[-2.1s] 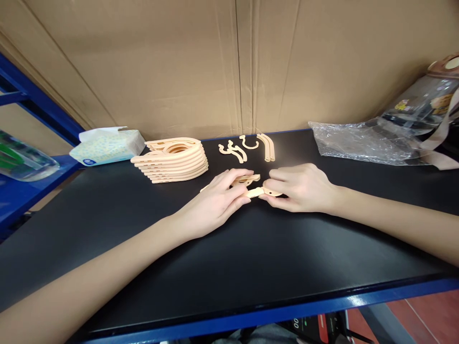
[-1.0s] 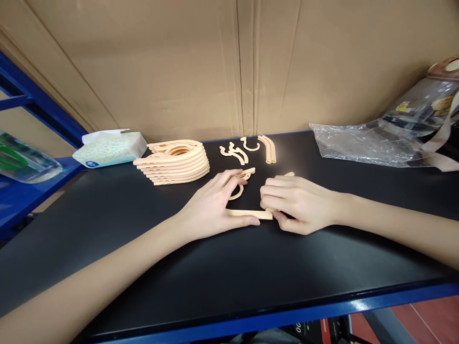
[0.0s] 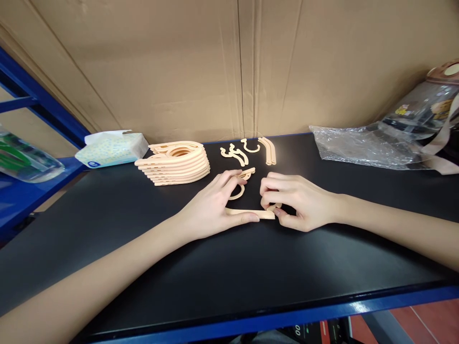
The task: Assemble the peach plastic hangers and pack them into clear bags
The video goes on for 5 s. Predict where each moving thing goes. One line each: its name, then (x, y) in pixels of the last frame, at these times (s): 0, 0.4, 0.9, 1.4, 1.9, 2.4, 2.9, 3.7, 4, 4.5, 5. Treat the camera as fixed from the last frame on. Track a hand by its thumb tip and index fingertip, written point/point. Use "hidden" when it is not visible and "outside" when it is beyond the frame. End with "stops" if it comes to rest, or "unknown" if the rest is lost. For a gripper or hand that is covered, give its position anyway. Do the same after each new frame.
peach folding hanger: (253, 206) (253, 206) (252, 206) (253, 201) (254, 188) (253, 185) (247, 184) (246, 185) (249, 188) (254, 190) (254, 195)
left hand: (258, 217)/(254, 183) (238, 197)/(249, 186) (241, 191)/(248, 186) (235, 185)/(247, 185) (238, 188)/(239, 180) (241, 194)/(238, 189) (246, 198)/(240, 183) (249, 195)/(245, 176) (240, 185)/(243, 183) (236, 192)/(244, 184) (252, 213)/(247, 174)
right hand: (277, 209)/(274, 215) (270, 210)/(272, 214) (261, 225)/(262, 210) (264, 218)/(260, 202) (276, 195)/(260, 181) (278, 192)/(269, 195) (275, 185)/(265, 188) (264, 189)/(260, 185) (264, 189)/(260, 187) (262, 200)/(261, 185) (267, 226)/(251, 191)

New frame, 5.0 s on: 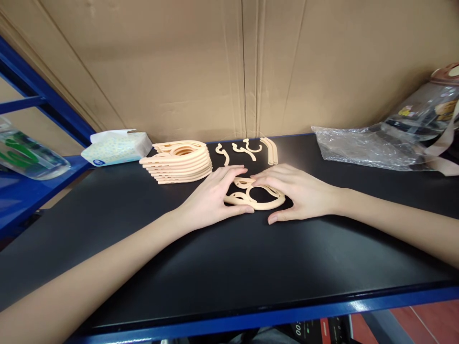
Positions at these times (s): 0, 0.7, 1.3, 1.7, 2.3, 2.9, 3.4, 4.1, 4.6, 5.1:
peach folding hanger: (256, 194) (254, 184) (252, 180) (183, 123) (173, 141) (177, 142) stops
left hand: (254, 211)/(249, 173) (256, 206)/(249, 168) (251, 200)/(250, 166) (185, 144)/(171, 103) (172, 153)/(169, 129) (174, 155)/(173, 128) (174, 156)/(174, 129) (196, 149)/(196, 143) (245, 203)/(252, 179) (245, 201)/(249, 180)
right hand: (268, 224)/(253, 189) (267, 175)/(271, 187) (274, 162)/(270, 185) (273, 159)/(262, 179) (271, 165)/(263, 185) (271, 165)/(263, 186) (270, 166)/(263, 186) (270, 167)/(263, 187) (271, 169)/(271, 174) (273, 165)/(272, 157)

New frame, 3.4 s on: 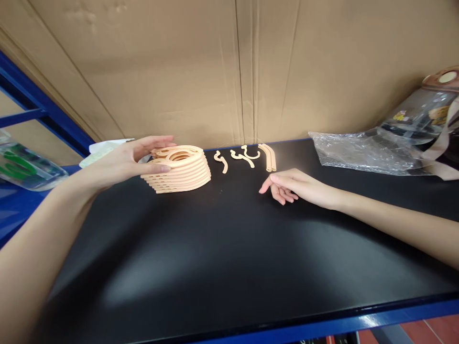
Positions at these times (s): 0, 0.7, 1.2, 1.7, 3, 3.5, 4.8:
long peach hanger arm: (267, 157) (267, 157) (267, 157) (271, 155) (274, 174) (252, 195) (259, 209)
long peach hanger arm: (272, 156) (272, 156) (272, 156) (276, 153) (275, 171) (252, 190) (259, 203)
left hand: (173, 167)/(173, 139) (194, 161)/(194, 154) (245, 212)/(251, 188) (245, 211)/(248, 188) (243, 207)/(247, 192) (238, 197)/(244, 190) (237, 217)/(245, 209)
right hand: (268, 176)/(262, 195) (269, 176)/(262, 196) (269, 178)/(270, 182) (272, 173)/(270, 164) (291, 179)/(290, 181) (274, 194)/(267, 195) (270, 216)/(269, 208)

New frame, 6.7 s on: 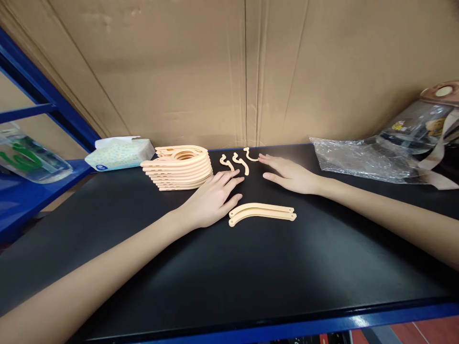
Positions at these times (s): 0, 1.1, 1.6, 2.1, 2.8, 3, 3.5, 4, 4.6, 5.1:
peach hanger hook: (252, 158) (272, 188) stops
short peach notched hanger piece: (227, 163) (227, 163) (227, 163) (229, 167) (231, 175) (240, 177) stops
short peach notched hanger piece: (242, 162) (242, 162) (242, 162) (242, 162) (247, 180) (247, 180) (245, 183) stops
left hand: (242, 195)/(245, 180) (240, 195)/(243, 183) (238, 193)/(240, 183) (238, 191)/(240, 183) (232, 190)/(236, 194) (229, 187)/(233, 191) (225, 189)/(240, 189) (229, 188)/(233, 188) (230, 188)/(237, 188) (232, 189)/(237, 184)
right hand: (263, 176)/(257, 160) (298, 208)/(277, 198) (283, 214)/(279, 208) (254, 157)/(246, 152) (254, 167)/(256, 169) (255, 170)/(257, 170) (251, 172)/(252, 170) (251, 180)/(257, 179) stops

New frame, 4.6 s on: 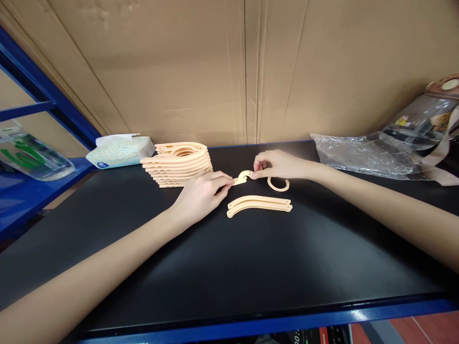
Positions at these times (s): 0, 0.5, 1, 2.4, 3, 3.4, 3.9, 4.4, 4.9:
long peach hanger arm: (259, 205) (259, 205) (259, 205) (262, 207) (262, 205) (264, 205) (264, 205) (268, 210) (214, 197)
peach hanger hook: (275, 186) (275, 186) (275, 186) (280, 190) (277, 159) (273, 169) stops
left hand: (229, 185)/(236, 185) (231, 185)/(236, 180) (229, 181)/(239, 175) (246, 210)/(253, 203) (247, 207)/(252, 200) (252, 216)/(244, 207) (251, 215)/(244, 208) (250, 196)/(246, 196) (228, 169)/(234, 185)
right hand: (252, 178)/(259, 176) (250, 176)/(259, 174) (253, 159)/(256, 167) (280, 177)/(278, 180) (278, 165)/(281, 175) (273, 174)/(274, 178) (271, 177)/(273, 170) stops

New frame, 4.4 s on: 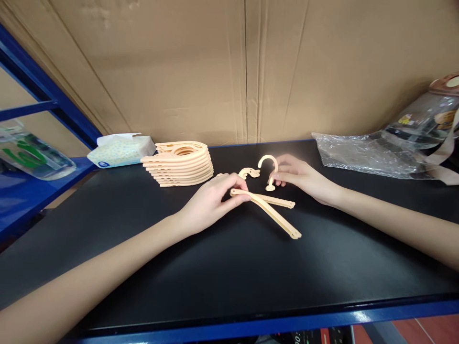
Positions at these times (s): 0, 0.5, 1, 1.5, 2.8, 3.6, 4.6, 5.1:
long peach hanger arm: (268, 209) (214, 196) (232, 195) stops
peach hanger hook: (273, 169) (273, 170) (267, 170) (264, 163) stops
left hand: (250, 195)/(246, 195) (227, 168)/(234, 184) (244, 187)/(242, 203) (247, 186)/(245, 197) (248, 193)/(257, 173) (247, 193)/(256, 181) (246, 194)/(254, 183) (248, 193)/(248, 191)
right hand: (271, 176)/(275, 169) (271, 176)/(275, 168) (270, 181)/(261, 176) (263, 174)/(259, 173) (261, 176)/(258, 176) (261, 180)/(257, 179) stops

